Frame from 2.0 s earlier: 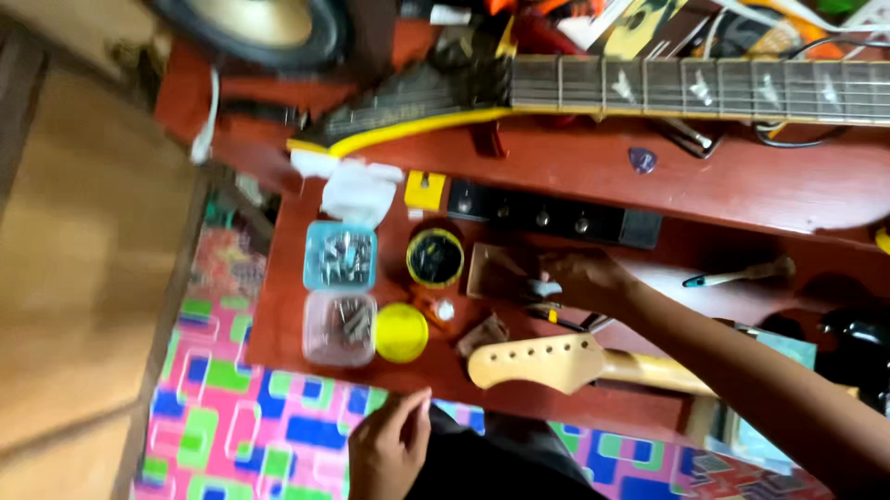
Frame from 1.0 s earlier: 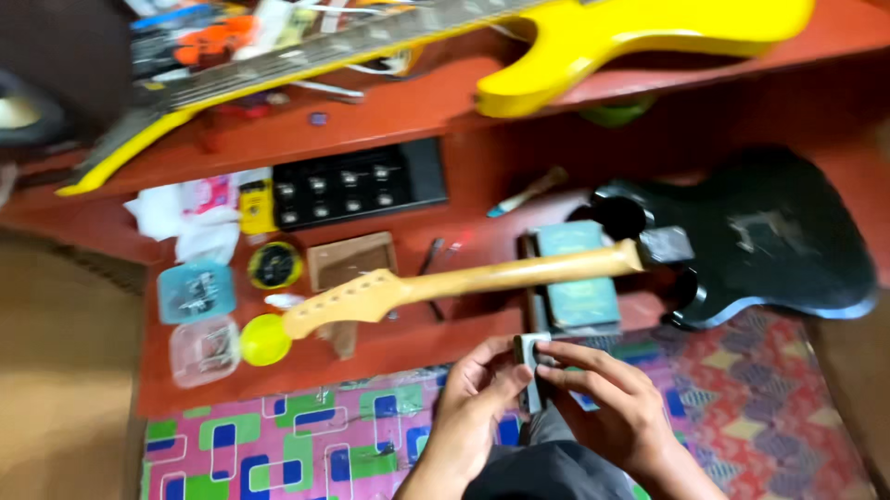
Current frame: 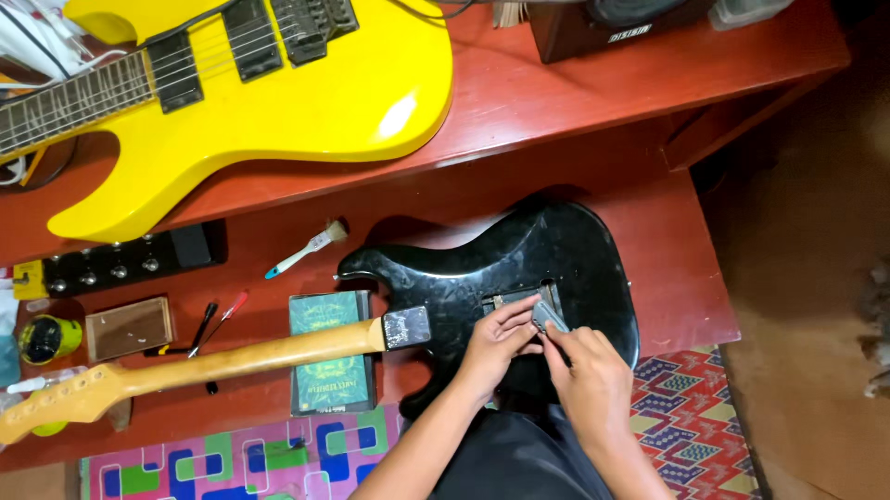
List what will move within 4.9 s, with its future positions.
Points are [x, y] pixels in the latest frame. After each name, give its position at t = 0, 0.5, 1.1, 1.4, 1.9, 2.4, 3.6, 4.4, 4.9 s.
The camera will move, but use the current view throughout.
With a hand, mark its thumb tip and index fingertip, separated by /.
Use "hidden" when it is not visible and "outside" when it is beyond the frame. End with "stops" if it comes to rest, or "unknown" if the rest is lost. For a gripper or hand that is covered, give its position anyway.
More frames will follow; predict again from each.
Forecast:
grey metal tremolo block: [548, 317] [551, 291] [544, 295] stops
left hand: [535, 327]/[537, 299] [489, 320]/[507, 311] [490, 318]/[490, 310] [490, 320]/[489, 306] [488, 319]/[487, 308] [485, 320]/[486, 308] outside outside outside
right hand: [547, 335]/[549, 328] [549, 305]/[558, 300] [548, 307]/[549, 302] [547, 306]/[548, 303] [547, 310]/[548, 304] [564, 304]/[557, 299] outside [20, 420]/[18, 412] outside

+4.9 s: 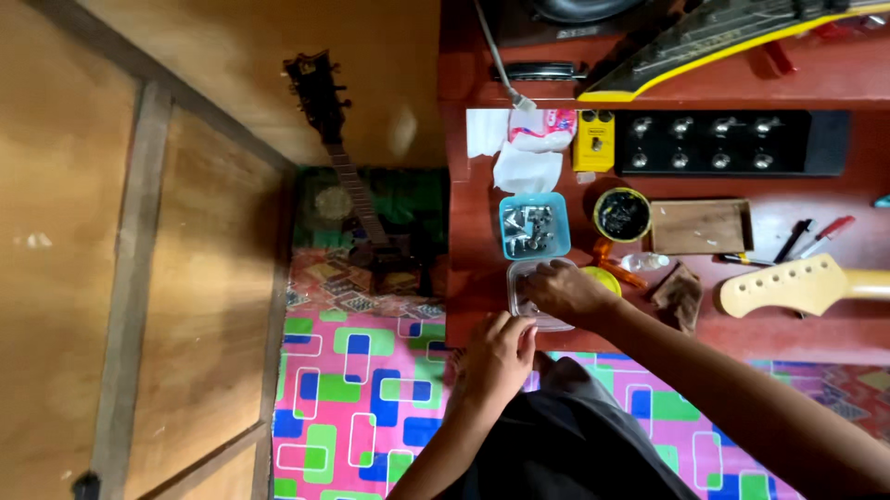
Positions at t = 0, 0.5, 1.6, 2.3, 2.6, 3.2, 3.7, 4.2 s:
left hand: [533, 330]/[533, 324] [535, 301]/[524, 300] outside outside outside outside outside outside
right hand: [531, 297]/[528, 291] [541, 285]/[533, 274] outside outside outside outside outside outside

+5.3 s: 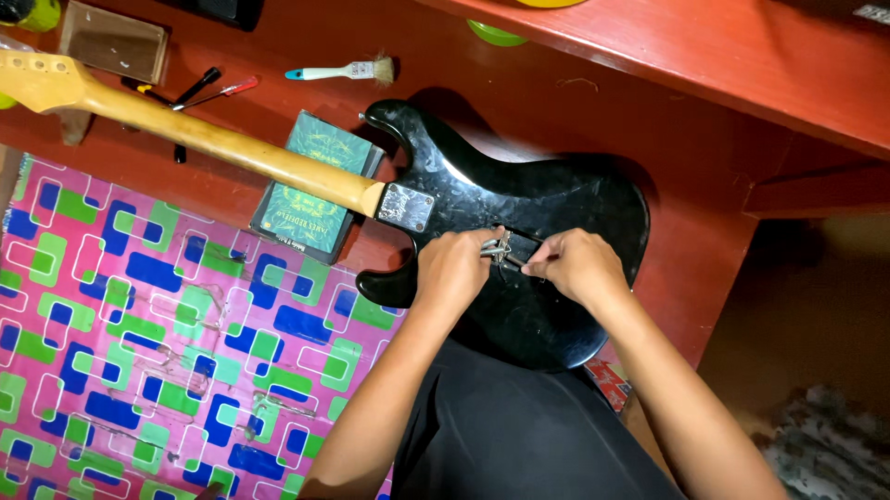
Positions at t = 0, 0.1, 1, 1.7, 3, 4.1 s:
silver tremolo spring: [491, 251] [491, 251] [536, 274] [537, 280] [543, 260] [547, 279]
silver tremolo spring: [489, 246] [489, 246] [540, 267] [542, 274] [551, 253] [541, 276]
left hand: [485, 252]/[495, 241] [482, 251]/[497, 240] [523, 268]/[520, 267] [524, 274]/[524, 266] [533, 274]/[539, 257] [548, 284]/[549, 291]
right hand: [531, 271]/[531, 268] [543, 263]/[546, 259] [563, 263]/[562, 259] [564, 255]/[565, 263] [567, 257]/[563, 272] [546, 316]/[554, 286]

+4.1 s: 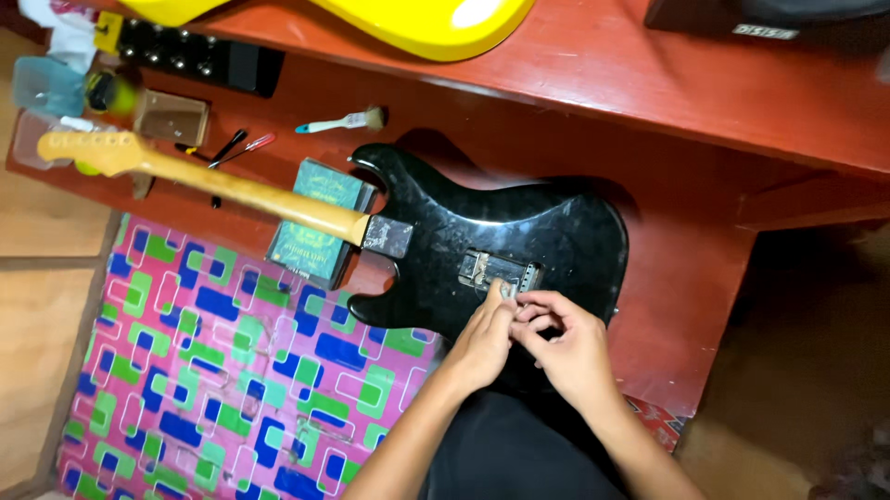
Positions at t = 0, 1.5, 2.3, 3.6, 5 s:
silver tremolo spring: [510, 293] [503, 271] [496, 273] hidden [502, 282]
silver tremolo spring: [505, 290] [422, 250] [410, 252] [425, 274] [489, 260]
left hand: [509, 298]/[515, 305] [455, 254]/[462, 253] [456, 259]/[465, 256] [466, 270]/[496, 269] [499, 262]/[504, 255]
right hand: [510, 329]/[518, 300] [511, 272]/[509, 273] [497, 276]/[495, 276] [472, 309]/[461, 304] [512, 265]/[512, 262]

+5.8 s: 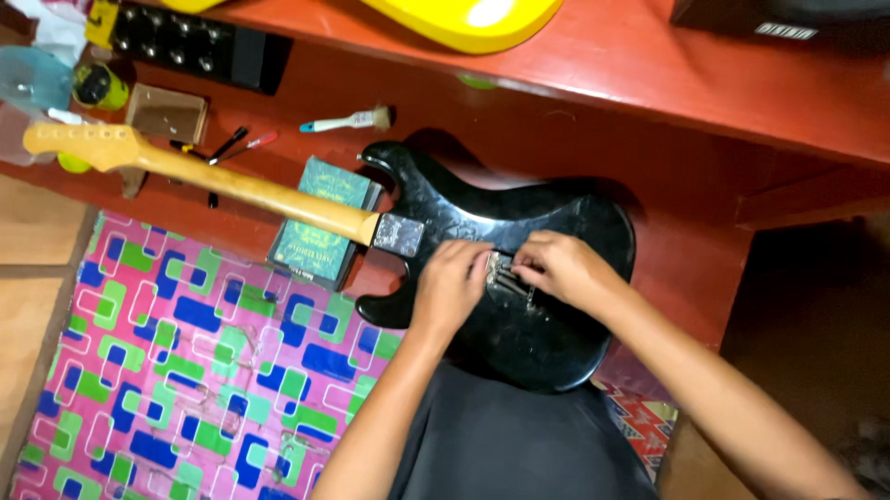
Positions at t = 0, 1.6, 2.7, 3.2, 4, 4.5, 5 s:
silver tremolo spring: [512, 268] [512, 260] [528, 261] [528, 261] [528, 261] hidden hidden
small metal screws: hidden hidden hidden hidden [150, 181] [141, 193] outside
left hand: [486, 255]/[493, 248] [486, 266]/[485, 257] [182, 167]/[174, 153] [192, 194]/[192, 156] [148, 190]/[150, 174] [136, 200]/[143, 191] outside
right hand: [515, 272]/[520, 266] [535, 281]/[538, 270] unknown

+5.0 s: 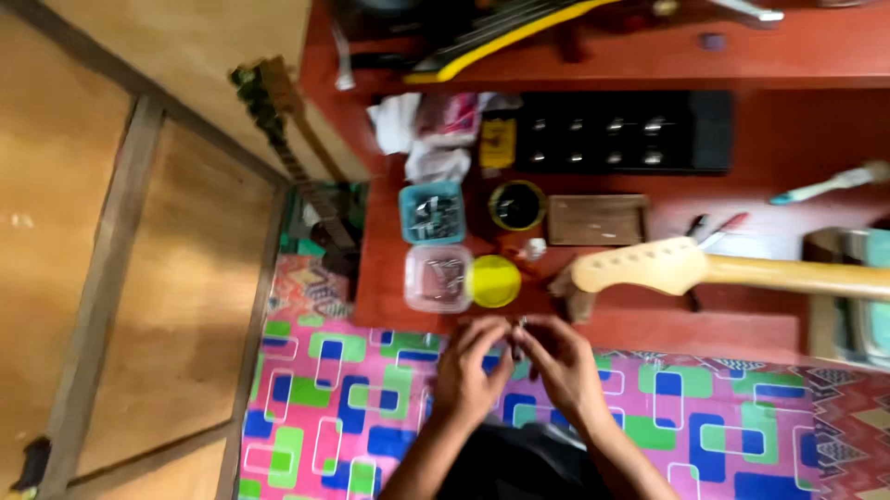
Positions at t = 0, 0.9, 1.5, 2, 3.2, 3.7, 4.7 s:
red-handled screwdriver: [726, 226] [726, 226] [726, 226] [711, 246] outside outside outside
small metal screws: [516, 337] [436, 247] hidden hidden hidden hidden hidden
left hand: [508, 345]/[510, 325] [404, 261]/[399, 241] [625, 363]/[617, 364] [752, 337]/[748, 322] outside outside outside
right hand: [518, 334]/[518, 324] [442, 261]/[444, 260] [720, 247]/[724, 222] [738, 296]/[738, 278] outside outside outside

